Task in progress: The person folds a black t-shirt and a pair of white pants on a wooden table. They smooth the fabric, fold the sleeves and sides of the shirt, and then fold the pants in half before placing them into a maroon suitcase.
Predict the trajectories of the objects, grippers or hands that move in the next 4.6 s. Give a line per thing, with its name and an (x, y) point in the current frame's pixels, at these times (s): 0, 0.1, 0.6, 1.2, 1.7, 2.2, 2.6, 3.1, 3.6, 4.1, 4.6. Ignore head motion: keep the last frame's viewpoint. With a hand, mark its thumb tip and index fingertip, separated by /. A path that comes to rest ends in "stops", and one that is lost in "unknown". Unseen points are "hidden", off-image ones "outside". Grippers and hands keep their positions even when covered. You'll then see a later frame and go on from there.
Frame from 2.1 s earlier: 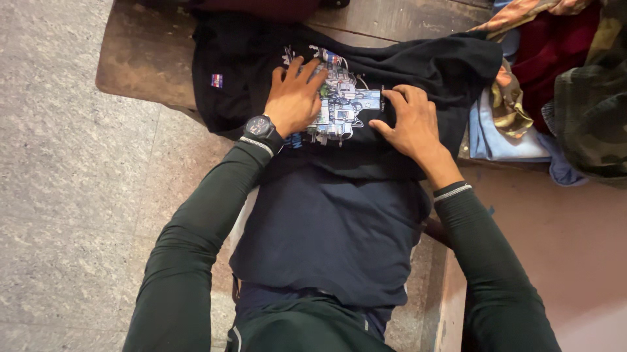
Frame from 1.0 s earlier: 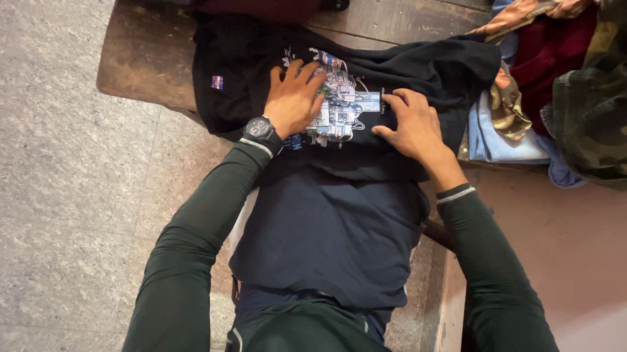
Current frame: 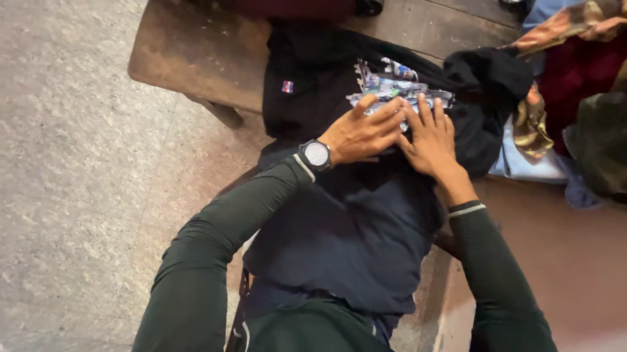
black printed t-shirt: (392, 98) (393, 99) (407, 94) (411, 101) (408, 98) (405, 102) (422, 90) (421, 90) (426, 108) (440, 107) (437, 119)
left hand: (389, 137)/(397, 126) (387, 133)/(395, 125) (389, 142)/(392, 142) (376, 140)/(380, 128) (375, 147)/(384, 129) (357, 109)/(347, 77) (363, 127)/(369, 83) (376, 127)/(377, 121) (385, 113)/(392, 107) (406, 99)/(410, 97) (404, 120)/(397, 118)
right hand: (396, 136)/(405, 99) (398, 134)/(407, 98) (414, 119)/(432, 89) (392, 126)/(404, 104) (319, 186)/(316, 176) (394, 156)/(405, 136) (494, 92)/(501, 81) (417, 125)/(424, 114) (450, 146)/(429, 134) (471, 107)/(446, 99) (395, 147)/(396, 126)

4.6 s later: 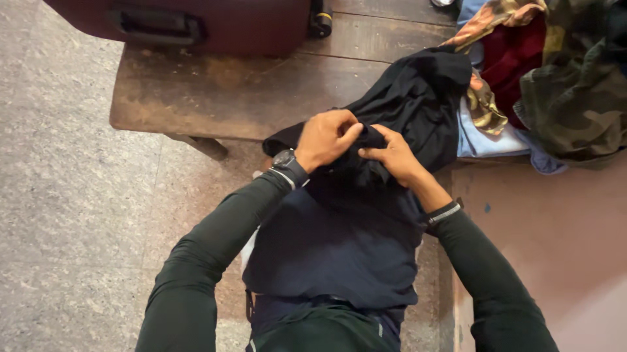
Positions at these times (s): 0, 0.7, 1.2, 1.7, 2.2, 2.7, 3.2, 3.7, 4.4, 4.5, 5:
black printed t-shirt: (392, 122) (411, 144) (389, 80) (339, 108) (344, 100) (325, 100) (322, 100) (322, 100) (317, 92) (317, 99) (331, 106)
left hand: (359, 127)/(354, 126) (384, 155)/(398, 163) (295, 72)/(304, 53) (316, 128)/(319, 100) (284, 100)/(277, 74) (250, 83)/(250, 70) (319, 119)/(313, 87) (319, 119)/(312, 87) (326, 134)/(326, 128) (321, 153)/(319, 147) (263, 141)/(258, 147)
right hand: (359, 154)/(358, 135) (456, 107)/(435, 97) (500, 91)/(492, 80) (388, 133)/(397, 104) (416, 125)/(433, 100) (413, 109)/(421, 97) (379, 138)/(396, 102) (380, 137)/(396, 101) (384, 133)/(396, 100) (384, 134)/(395, 98) (381, 152)/(392, 141)

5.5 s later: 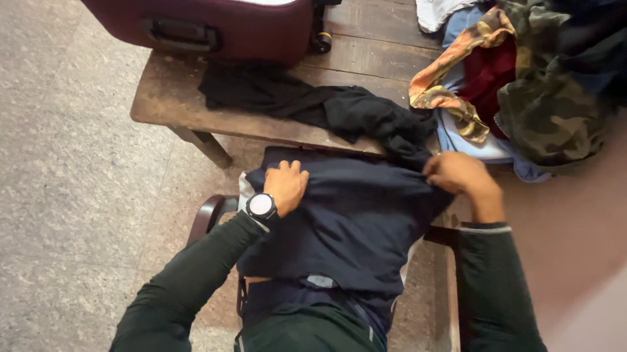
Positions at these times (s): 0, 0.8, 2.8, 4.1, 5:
navy blue garment: (338, 220) (329, 221) (320, 236) stops
left hand: (302, 184)/(300, 179) (290, 278)/(281, 264) (324, 146)/(319, 120) unknown
right hand: (427, 183)/(423, 174) (345, 278)/(336, 277) (464, 21)/(477, 6) (328, 110)/(348, 90) (329, 115)/(348, 93)

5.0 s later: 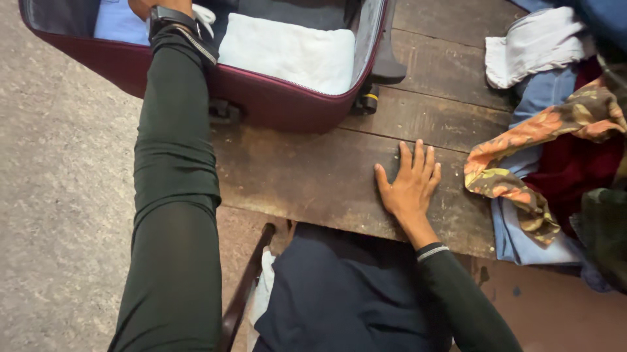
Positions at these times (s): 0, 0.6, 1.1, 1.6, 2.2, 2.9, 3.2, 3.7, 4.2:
white pants: (286, 54) (298, 57) hidden hidden (317, 56) (384, 163) (411, 204) (406, 228) (389, 215)
left hand: (205, 16)/(184, 2) (259, 41)/(241, 6) unknown
right hand: (377, 168)/(404, 142) (374, 168)/(402, 142) (376, 163)/(404, 140) (376, 166)/(404, 142) (371, 167)/(398, 142) (376, 163)/(403, 139) (471, 170)/(452, 152) (483, 188)/(442, 166) (462, 182)/(433, 170)

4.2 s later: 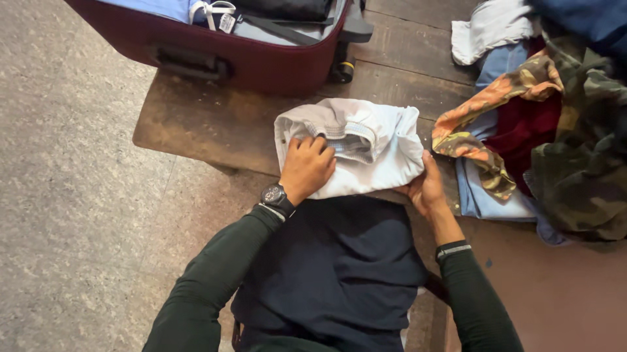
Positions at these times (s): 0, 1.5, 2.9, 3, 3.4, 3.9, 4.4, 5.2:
left hand: (334, 160)/(330, 154) (349, 169)/(350, 164) (347, 169)/(349, 165) (347, 168)/(350, 164) (345, 167)/(352, 162) (342, 159)/(352, 142) (344, 160)/(350, 130) (345, 161)/(344, 141)
right hand: (427, 152)/(404, 148) (427, 147)/(405, 142) (426, 146)/(405, 142) (425, 146)/(405, 141) (425, 146)/(405, 142) (425, 147)/(406, 144) (425, 147)/(406, 144) (412, 154)/(403, 149)

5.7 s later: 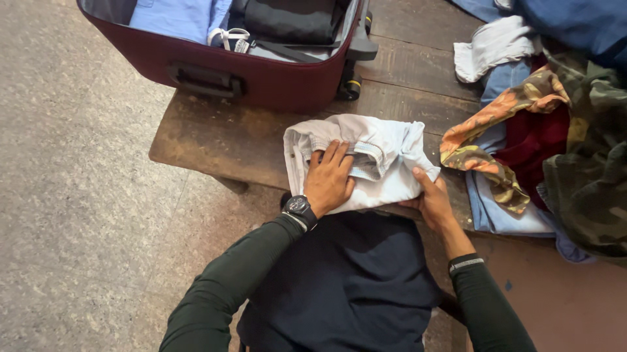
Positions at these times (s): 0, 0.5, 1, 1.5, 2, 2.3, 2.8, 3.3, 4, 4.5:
white pants: (361, 161) (361, 162) (359, 161) (360, 159) (359, 155) (377, 162) (383, 155) (380, 150) stops
left hand: (350, 178)/(349, 158) (350, 179)/(350, 158) (350, 178)/(349, 158) (345, 166)/(348, 157) (323, 134)/(315, 131) (352, 168)/(339, 156) (344, 170)/(340, 152) (355, 178)/(358, 161) (358, 179)/(357, 164) (359, 177)/(355, 150)
right hand: (417, 170)/(407, 165) (404, 180)/(407, 167) (404, 179)/(408, 167) (403, 180)/(409, 165) (407, 175)/(413, 159) (428, 165)/(441, 153) (422, 164)/(445, 148) (382, 182)/(401, 160) (368, 187)/(396, 155) (371, 187)/(392, 154)

